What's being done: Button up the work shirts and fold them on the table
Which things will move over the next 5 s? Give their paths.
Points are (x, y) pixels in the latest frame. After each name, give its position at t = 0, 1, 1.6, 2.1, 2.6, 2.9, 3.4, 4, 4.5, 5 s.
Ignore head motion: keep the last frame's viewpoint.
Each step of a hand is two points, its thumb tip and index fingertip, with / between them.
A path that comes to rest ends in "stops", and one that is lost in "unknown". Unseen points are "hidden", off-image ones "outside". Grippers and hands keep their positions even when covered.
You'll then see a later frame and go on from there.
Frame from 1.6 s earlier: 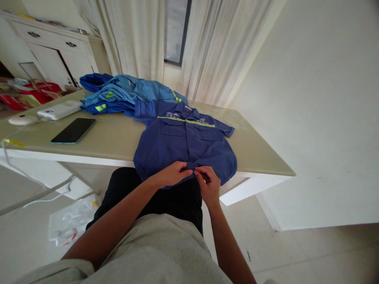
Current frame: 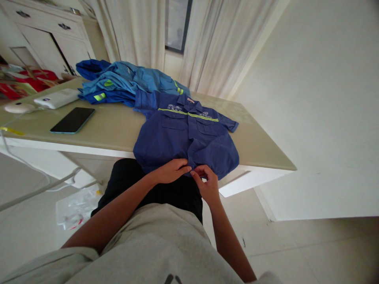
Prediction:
left hand: (192, 168)/(186, 173) (192, 171)/(187, 169) (192, 179)/(191, 175) (193, 160)/(196, 154) (195, 160)/(197, 158) (192, 159)/(200, 156) (192, 164)/(201, 159) (192, 161)/(195, 162) (191, 163)/(195, 164) (193, 165)/(195, 164)
right hand: (193, 171)/(195, 172) (195, 166)/(194, 168) (193, 155)/(193, 150) (200, 164)/(203, 154) (204, 159)/(202, 157) (199, 163)/(202, 155) (200, 163)/(202, 157) (202, 165)/(200, 159) (199, 166)/(197, 166) (200, 164)/(199, 166)

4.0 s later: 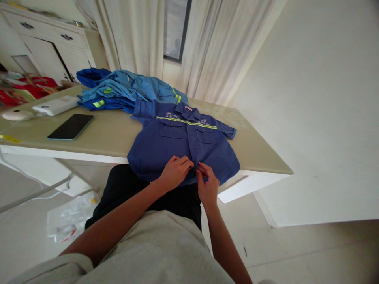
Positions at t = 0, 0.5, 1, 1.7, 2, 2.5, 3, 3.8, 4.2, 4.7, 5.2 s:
left hand: (190, 167)/(193, 167) (189, 169)/(192, 170) (191, 170)/(193, 169) (191, 170)/(194, 169) (191, 168)/(194, 169) (189, 168)/(192, 167) (192, 168)/(194, 169) (191, 168)/(192, 169) (191, 167)/(192, 169) (193, 168)/(193, 166) (190, 167)/(192, 158)
right hand: (199, 171)/(198, 164) (197, 171)/(195, 171) (197, 170)/(197, 171) (197, 171)/(195, 171) (196, 171)/(195, 170) (196, 169)/(194, 170) stops

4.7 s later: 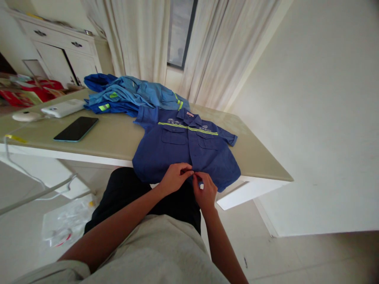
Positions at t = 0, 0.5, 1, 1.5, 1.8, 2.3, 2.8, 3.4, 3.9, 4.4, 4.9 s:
left hand: (194, 172)/(194, 171) (191, 171)/(193, 162) (191, 175)/(196, 172) (190, 177)/(193, 175) (194, 180)/(192, 180) (183, 164)/(184, 161) (191, 162)/(193, 163) (190, 164)/(191, 165) (189, 163)/(191, 164) (187, 161)/(190, 159) (188, 162)/(190, 158)
right hand: (197, 176)/(194, 175) (198, 177)/(192, 175) (197, 175)/(193, 176) (193, 174)/(194, 177) (203, 168)/(201, 167) (200, 165)/(198, 161) (199, 164)/(199, 164) (196, 166)/(194, 165) (195, 166)/(194, 165) stops

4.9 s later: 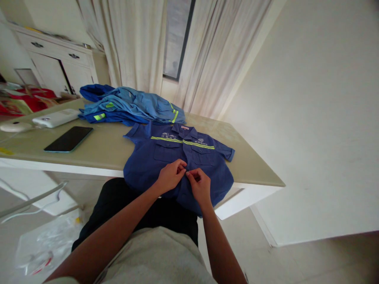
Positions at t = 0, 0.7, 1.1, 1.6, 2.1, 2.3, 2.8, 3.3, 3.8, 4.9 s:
left hand: (183, 170)/(186, 167) (189, 170)/(189, 171) (188, 174)/(189, 171) (184, 159)/(183, 158) (187, 155)/(188, 154) (187, 155)/(188, 155) (186, 154)/(188, 154) (185, 154)/(187, 153) (185, 153)/(187, 152) (183, 153)/(187, 149)
right hand: (188, 173)/(188, 175) (192, 169)/(191, 170) (190, 158)/(190, 161) (192, 157)/(191, 157) (191, 152)/(192, 154) (191, 155)/(190, 153) stops

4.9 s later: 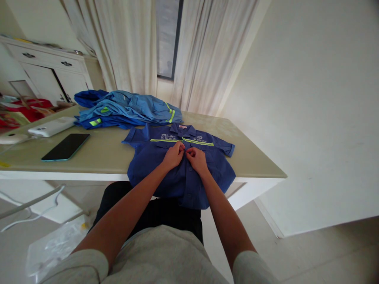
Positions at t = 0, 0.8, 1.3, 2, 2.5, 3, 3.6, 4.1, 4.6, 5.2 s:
left hand: (181, 152)/(185, 148) (184, 150)/(184, 143) (183, 153)/(187, 151) (184, 155)/(188, 152) (184, 154)/(186, 152) (165, 151)/(163, 144) (177, 155)/(179, 148) (184, 147)/(183, 146) (182, 145)/(182, 145) (182, 145)/(185, 142)
right hand: (187, 154)/(186, 153) (188, 151)/(188, 152) (188, 152)/(185, 153) (187, 153)/(187, 154) (189, 151)/(187, 152) (186, 156)/(190, 158) (186, 146)/(188, 144) (188, 143)/(190, 139) (182, 148)/(188, 137) (189, 145)/(188, 139)

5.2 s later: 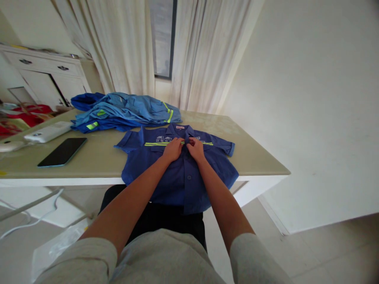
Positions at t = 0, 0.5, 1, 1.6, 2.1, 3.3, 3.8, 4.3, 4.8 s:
right hand: (188, 145)/(187, 138) (185, 146)/(184, 144) stops

